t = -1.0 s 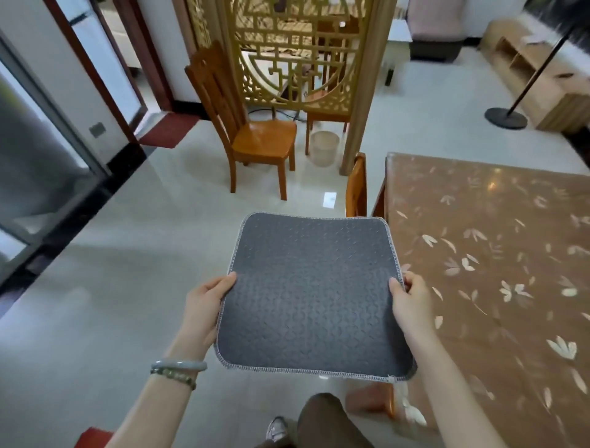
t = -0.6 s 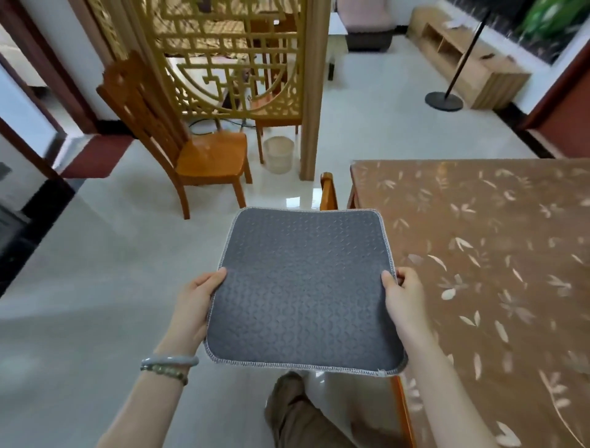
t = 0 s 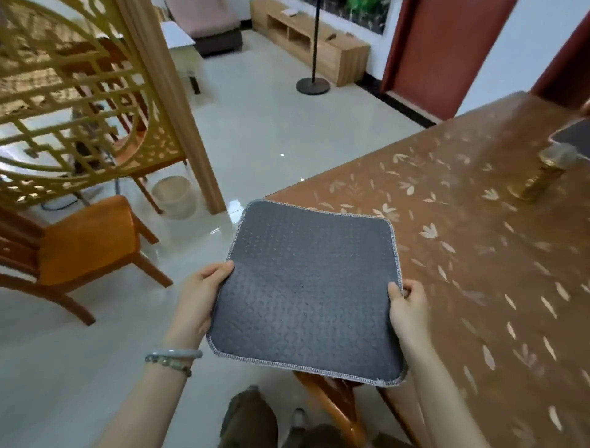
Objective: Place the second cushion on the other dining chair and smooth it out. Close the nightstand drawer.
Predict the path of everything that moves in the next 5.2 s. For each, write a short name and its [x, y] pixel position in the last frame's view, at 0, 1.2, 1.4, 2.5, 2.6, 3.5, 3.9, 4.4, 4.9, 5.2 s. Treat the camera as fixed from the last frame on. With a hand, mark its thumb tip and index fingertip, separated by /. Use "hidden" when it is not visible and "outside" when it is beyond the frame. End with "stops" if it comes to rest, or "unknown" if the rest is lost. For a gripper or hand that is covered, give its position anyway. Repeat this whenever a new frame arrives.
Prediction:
grey square cushion with white stitched edge: [311, 288] [383, 274] [381, 276] [376, 279] stops
left hand: [234, 263]/[241, 269] [351, 235]/[350, 239] [346, 239]/[348, 237] [398, 255]/[410, 242] [399, 254]/[411, 242] [346, 257]/[348, 238] [342, 294]/[350, 278] [344, 296]/[356, 274] [443, 303]/[497, 272] outside
right hand: [393, 283]/[395, 283] [430, 314]/[431, 324] [424, 319]/[423, 327] [405, 262]/[418, 254] [405, 260]/[418, 252] [391, 312]/[420, 321] [353, 296]/[384, 301] [348, 300]/[379, 301] [478, 343]/[520, 331] outside

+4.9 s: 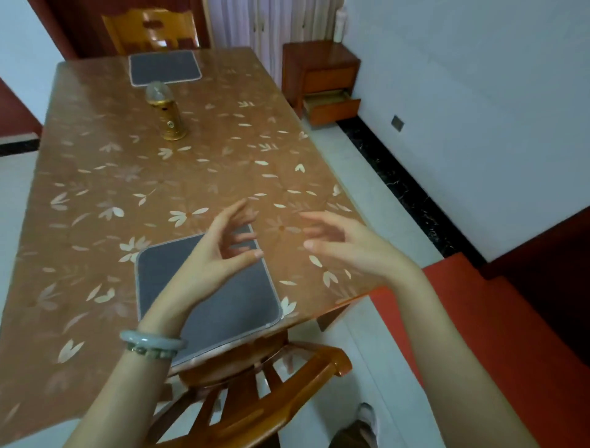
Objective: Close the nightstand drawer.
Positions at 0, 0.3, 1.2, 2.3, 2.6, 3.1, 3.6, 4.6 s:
left hand: [262, 253]/[251, 202] [401, 251]/[367, 182] [526, 210]/[499, 165] [453, 79]/[438, 55] [436, 56]/[419, 37] [400, 32]/[387, 15] [379, 22]/[366, 9] [349, 42]/[338, 32]
right hand: [300, 245]/[296, 213] [465, 245]/[476, 187] [571, 207]/outside [472, 75]/[483, 48] [452, 51]/[458, 27] [415, 30]/[416, 14] [392, 17]/[394, 4] [362, 35]/[362, 26]

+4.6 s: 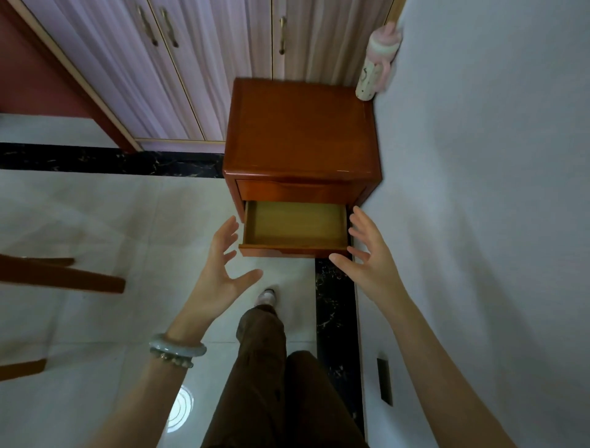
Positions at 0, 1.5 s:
left hand: [261, 269]/[237, 218] [275, 266]/[270, 247]
right hand: [330, 254]/[354, 207] [313, 266]/[317, 251]

